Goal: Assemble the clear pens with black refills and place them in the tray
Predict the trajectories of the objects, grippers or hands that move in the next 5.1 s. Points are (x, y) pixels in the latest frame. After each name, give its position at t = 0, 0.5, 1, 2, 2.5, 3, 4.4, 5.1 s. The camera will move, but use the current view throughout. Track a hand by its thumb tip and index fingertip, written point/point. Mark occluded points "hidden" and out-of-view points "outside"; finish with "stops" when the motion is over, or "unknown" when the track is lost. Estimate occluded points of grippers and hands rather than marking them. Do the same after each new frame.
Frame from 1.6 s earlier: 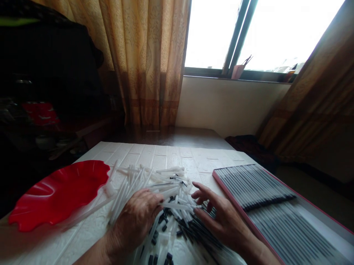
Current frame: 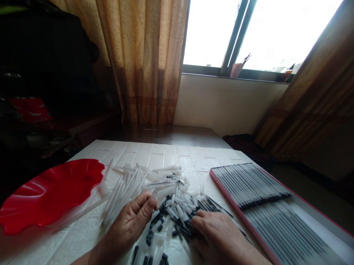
clear pen barrel: (154, 196) (154, 197) (158, 215) (156, 206) (159, 210) (161, 216) (168, 225) (170, 230)
black ink refill: hidden (196, 219) (217, 207) hidden hidden hidden hidden hidden
left hand: (153, 200)/(155, 214) (154, 199)/(156, 212) (162, 216)/(167, 217) (157, 210)/(163, 217) (159, 214)/(166, 216) (164, 221)/(170, 218) (166, 229)/(170, 231) (170, 234)/(171, 235)
right hand: (201, 241)/(200, 243) (202, 227)/(194, 230) (215, 206)/(200, 209) (180, 224)/(173, 229) (182, 235)/(180, 237) (184, 224)/(180, 228) (181, 224)/(174, 229) (179, 222)/(183, 237)

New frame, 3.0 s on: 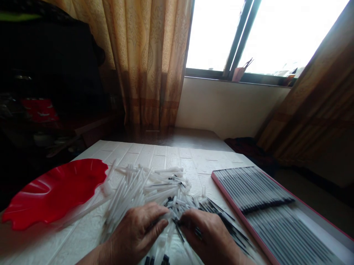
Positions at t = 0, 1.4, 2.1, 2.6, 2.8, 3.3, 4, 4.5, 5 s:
clear pen barrel: (164, 216) (170, 226) (172, 231) (173, 232) (171, 227) (173, 231) (172, 228) (173, 230) (164, 214)
left hand: (166, 222)/(172, 219) (168, 229)/(172, 232) (172, 235)/(173, 236) (172, 235)/(172, 238) (170, 229)/(171, 233) (172, 236)/(171, 239) (171, 230)/(172, 232) (172, 234)/(174, 234) (165, 217)/(169, 220)
right hand: (186, 226)/(182, 230) (183, 226)/(176, 230) (181, 222)/(184, 239) (182, 221)/(187, 245) (183, 228)/(180, 229) (181, 226)/(188, 244) (184, 227)/(181, 230) (182, 224)/(188, 246) (183, 235)/(185, 244)

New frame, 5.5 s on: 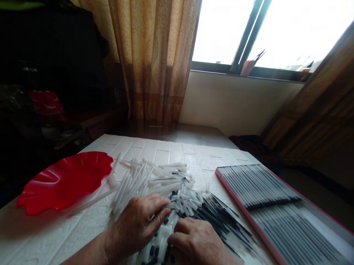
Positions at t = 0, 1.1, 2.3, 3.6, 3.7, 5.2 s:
clear pen barrel: (168, 206) (173, 213) (175, 218) stops
left hand: (170, 209)/(173, 210) (171, 217)/(175, 219) (176, 221)/(176, 223) (175, 221)/(175, 228) (173, 218)/(176, 223) (173, 222)/(175, 226)
right hand: (172, 244)/(174, 248) (186, 215)/(181, 214) (184, 214)/(181, 221) (182, 217)/(183, 226) (184, 219)/(181, 218) (182, 220)/(180, 223)

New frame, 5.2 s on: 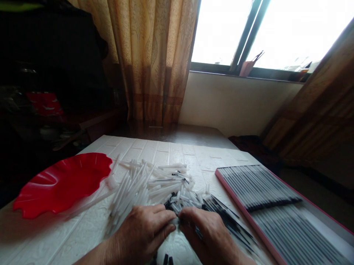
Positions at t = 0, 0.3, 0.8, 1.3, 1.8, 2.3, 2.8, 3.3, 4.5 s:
clear pen barrel: (175, 221) (175, 212) (177, 212) (168, 199) (158, 195) (164, 199) (162, 204) (161, 208) (173, 211)
clear pen cap: hidden hidden hidden hidden (185, 200) (185, 200) (182, 206) (178, 215) (185, 208)
left hand: (172, 225)/(175, 229) (170, 217)/(170, 222) (168, 213)/(167, 219) (159, 191)/(163, 193) (163, 189)/(163, 202) (166, 198)/(165, 208) (175, 209)/(173, 212) (178, 212)/(168, 222) (173, 217)/(181, 221)
right hand: (182, 223)/(180, 226) (193, 211)/(190, 213) (194, 213)/(194, 222) (189, 217)/(189, 224) (191, 208)/(187, 206) (192, 205)/(186, 204) (189, 208)/(186, 210) (178, 221)/(175, 217) (191, 211)/(184, 208)

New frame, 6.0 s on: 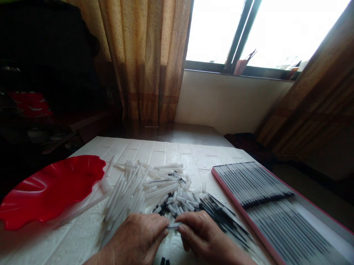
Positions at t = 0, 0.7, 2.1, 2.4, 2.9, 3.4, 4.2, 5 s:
clear pen barrel: (172, 226) (180, 204) (329, 234) (327, 235) (327, 237) hidden hidden hidden
clear pen cap: (179, 225) (200, 196) hidden hidden hidden hidden hidden hidden
clear pen barrel: hidden hidden hidden hidden hidden hidden (157, 184) (160, 194)
left hand: (164, 230)/(164, 241) (164, 215)/(169, 213) (169, 225)/(169, 215) (168, 223)/(169, 214) (169, 224)/(170, 214) (160, 211)/(162, 206) (146, 190)/(148, 192) (157, 201)/(153, 211)
right hand: (176, 227)/(175, 240) (194, 196)/(191, 202) (309, 214)/(295, 204) (308, 215)/(290, 204) (306, 215)/(289, 205) (276, 197)/(262, 192) (195, 195)/(190, 198) (200, 192)/(194, 193)

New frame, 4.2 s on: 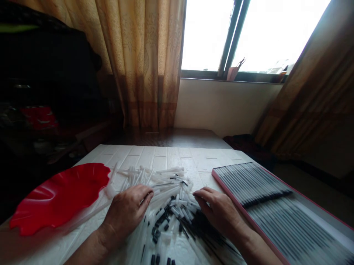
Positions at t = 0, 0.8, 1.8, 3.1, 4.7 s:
clear pen barrel: (160, 187) (164, 196) (174, 201) (153, 204) (161, 215)
black ink refill: hidden hidden (214, 198) (212, 184) (203, 197)
left hand: (150, 193)/(152, 195) (161, 203)/(158, 213) (169, 209)/(170, 211) (158, 207)/(157, 199) (151, 225)/(159, 216)
right hand: (196, 196)/(192, 200) (202, 193)/(196, 195) (220, 217)/(215, 218) (211, 184)/(203, 183) (199, 196)/(185, 202)

